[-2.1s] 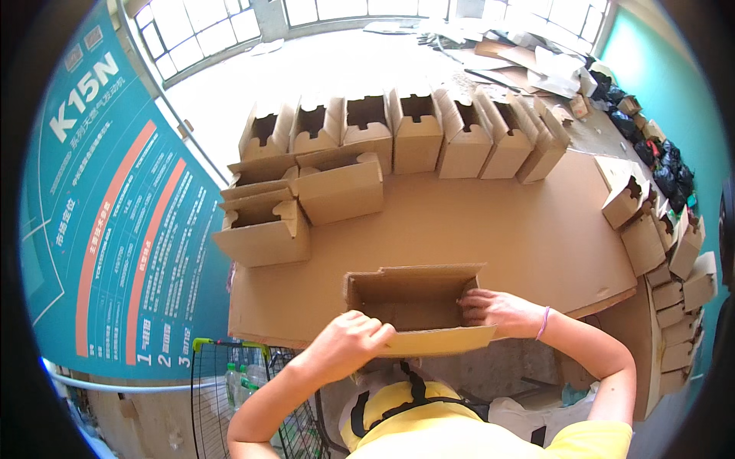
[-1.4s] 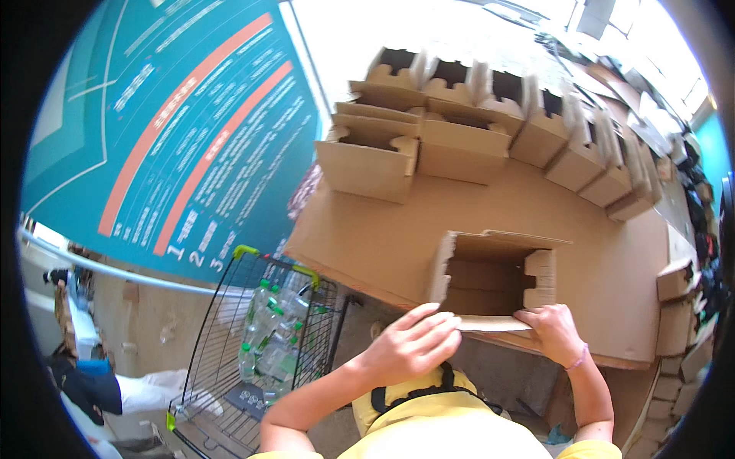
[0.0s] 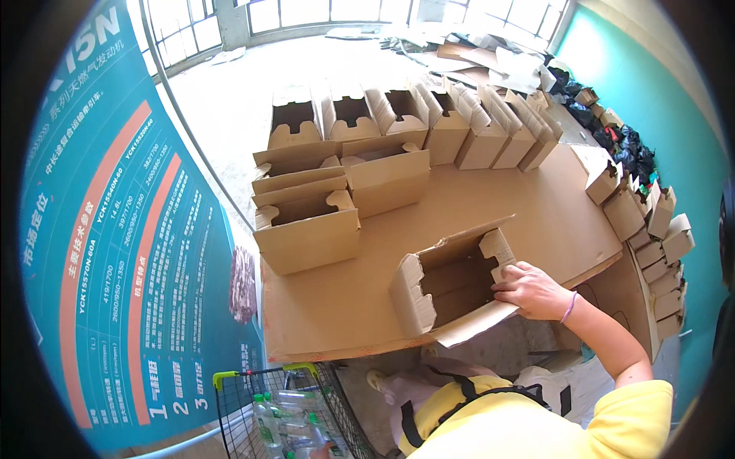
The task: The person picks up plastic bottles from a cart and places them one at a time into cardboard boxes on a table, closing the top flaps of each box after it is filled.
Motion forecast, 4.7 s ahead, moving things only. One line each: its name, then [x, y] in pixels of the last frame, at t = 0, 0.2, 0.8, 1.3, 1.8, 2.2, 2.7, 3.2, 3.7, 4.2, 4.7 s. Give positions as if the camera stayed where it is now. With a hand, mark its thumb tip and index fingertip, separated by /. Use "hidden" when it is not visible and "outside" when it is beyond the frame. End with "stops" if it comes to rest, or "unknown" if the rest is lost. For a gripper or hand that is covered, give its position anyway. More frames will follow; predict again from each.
large brown cardboard box: [456, 285] [459, 284] [448, 277] [451, 257] [448, 255] [448, 256] [448, 253] [448, 254] [456, 249] [457, 248] [445, 258]
clear plastic bottle with green cap: hidden [266, 434] [461, 275] [440, 268] [443, 265] [443, 265] [443, 265] [443, 265] hidden hidden hidden
clear plastic bottle with green cap: hidden hidden hidden hidden hidden [321, 457] [318, 454] [264, 376] [449, 267] [456, 266] [446, 255]
left hand: [320, 434]/[302, 431] [279, 446]/[262, 433] [451, 306]/[435, 266] [414, 270]/[414, 267] [277, 439]/[275, 441] [347, 449]/[328, 448] [323, 434]/[303, 432] [315, 409]/[255, 334] [441, 290]/[437, 253] [456, 280]/[453, 251] [414, 294]/[387, 263]
right hand: [517, 307]/[503, 299] [511, 300]/[507, 290] [512, 292]/[511, 289] [503, 297]/[501, 293] [512, 286]/[511, 285] [515, 280]/[515, 280] [511, 280]/[512, 282] [506, 287]/[502, 286] [503, 292]/[505, 291] [504, 291]/[498, 275] [485, 282]/[496, 252]

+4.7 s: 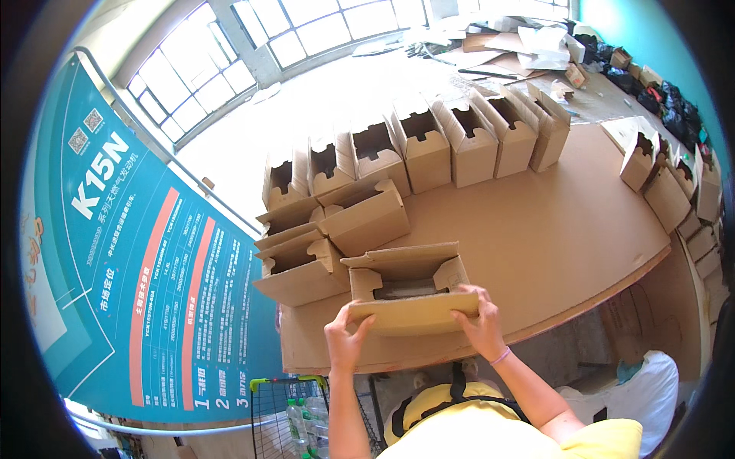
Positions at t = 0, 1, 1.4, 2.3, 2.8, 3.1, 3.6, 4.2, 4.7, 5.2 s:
large brown cardboard box: [408, 293] [415, 295] [417, 290] [452, 194] [445, 196] [441, 199] [434, 199] [458, 188] stops
small brown cardboard box: [639, 162] [639, 162] [639, 162] [639, 162] [645, 154] [636, 163] [589, 223] [441, 317] [439, 298] [449, 300]
left hand: [377, 327]/[358, 299] [374, 333]/[385, 275] [386, 329]/[388, 272] [425, 218]/[430, 170] [408, 225]/[414, 172] [403, 227]/[408, 176] [400, 220]/[407, 178] [404, 342]/[405, 338] [337, 351]/[333, 342] [347, 401]/[344, 410]
right hand: [453, 315]/[465, 284] [457, 305]/[480, 289] [464, 284]/[463, 284] [486, 186]/[480, 187] [630, 170]/[634, 155] [629, 183]/[628, 179] [602, 268]/[592, 266] [493, 328]/[476, 330] [475, 316]/[477, 311] [489, 320]/[494, 314]

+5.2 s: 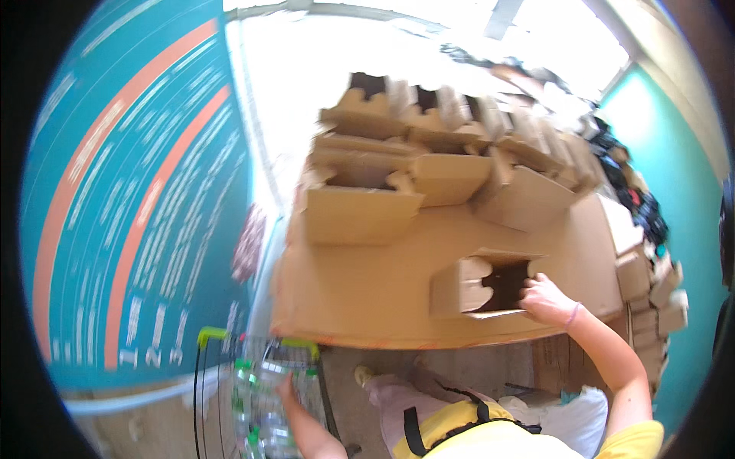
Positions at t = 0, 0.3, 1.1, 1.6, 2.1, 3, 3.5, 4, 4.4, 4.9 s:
small brown cardboard box: [485, 287] [483, 306] [479, 309] [482, 301] [492, 298] [491, 296] [483, 296] [479, 298] [471, 298] [346, 257]
clear plastic bottle with green cap: hidden [271, 369] [270, 369] [248, 406] [493, 287] [462, 303] hidden hidden hidden hidden
left hand: [291, 370]/[280, 378] [291, 365]/[283, 368] [264, 354]/[266, 356] [262, 408]/[241, 378] [490, 313]/[485, 276] [454, 311]/[450, 302] [461, 318]/[446, 300] [459, 331]/[481, 281] [448, 331]/[481, 285] [308, 274]/[352, 237]
right hand: [526, 313]/[531, 309] [525, 326]/[529, 324] [521, 332]/[522, 329] [514, 324]/[516, 319] [519, 322]/[519, 322] [517, 320]/[515, 304] [509, 308]/[511, 294] [505, 300]/[509, 286] [502, 293]/[489, 295] [378, 266]/[377, 260]

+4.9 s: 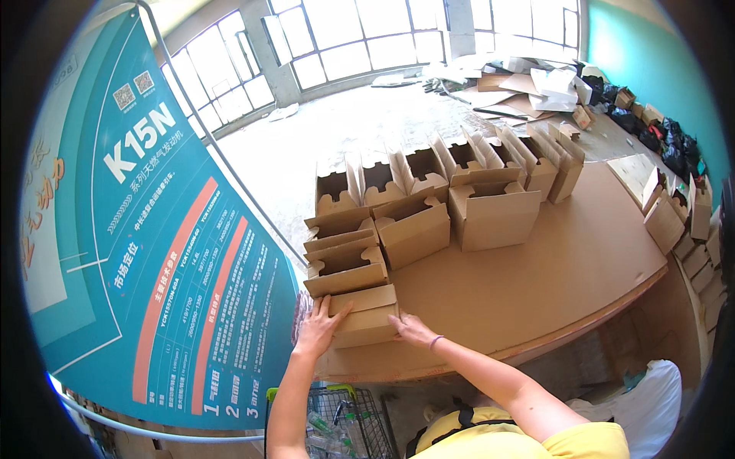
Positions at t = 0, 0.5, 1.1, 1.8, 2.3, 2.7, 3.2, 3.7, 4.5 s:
small brown cardboard box: [664, 224] [664, 224] [664, 224] [663, 228] [586, 245] [474, 318] [463, 326] stops
clear plastic bottle with green cap: hidden hidden hidden hidden hidden outside outside outside [291, 435]
left hand: [332, 334]/[352, 302] [329, 336]/[336, 304] [533, 335]/[534, 308] [539, 339]/[536, 315] [529, 358]/[527, 342] [393, 421]/[389, 413] outside outside [318, 455]/[302, 441]
right hand: [387, 318]/[392, 313] [426, 341]/[420, 336] [652, 254]/[657, 248] [665, 244]/[666, 241] [604, 266]/[604, 266] [515, 333]/[511, 330] [523, 337]/[520, 332] [526, 335]/[527, 331] [518, 342]/[516, 335]

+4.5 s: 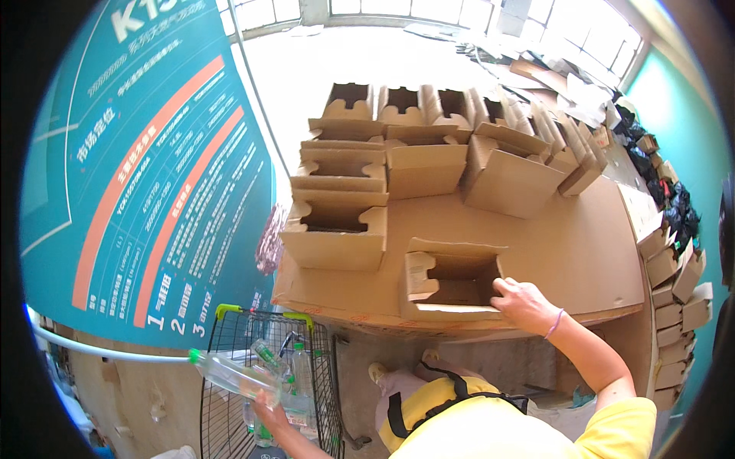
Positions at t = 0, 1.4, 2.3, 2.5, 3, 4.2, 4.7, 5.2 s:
small brown cardboard box: [452, 281] [478, 286] [459, 290] [459, 287] [454, 266] [419, 194] [433, 198] [433, 198]
clear plastic bottle with green cap: [238, 378] [563, 276] hidden hidden hidden hidden hidden hidden
left hand: [260, 395]/[245, 375] [443, 315]/[430, 284] [414, 297]/[400, 256] [436, 320]/[429, 269] [411, 296]/[436, 252] [385, 218]/[402, 179] [479, 289]/[482, 259] [527, 310]/[533, 287]
right hand: [503, 315]/[503, 307] [485, 311]/[498, 274] [475, 293]/[489, 262] [469, 291]/[483, 260] [465, 295]/[471, 263] [541, 293]/[551, 278] [666, 278]/[675, 272] [676, 261]/[677, 256]

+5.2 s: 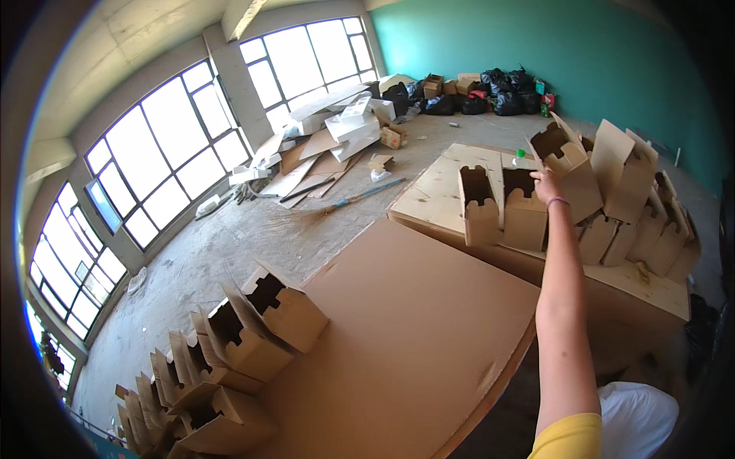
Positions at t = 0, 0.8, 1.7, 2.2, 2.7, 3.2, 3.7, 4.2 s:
large brown cardboard box: [566, 169] [410, 291] outside outside outside outside outside outside
right hand: [537, 181]/[532, 174] [505, 348]/[492, 341] outside outside outside outside outside outside

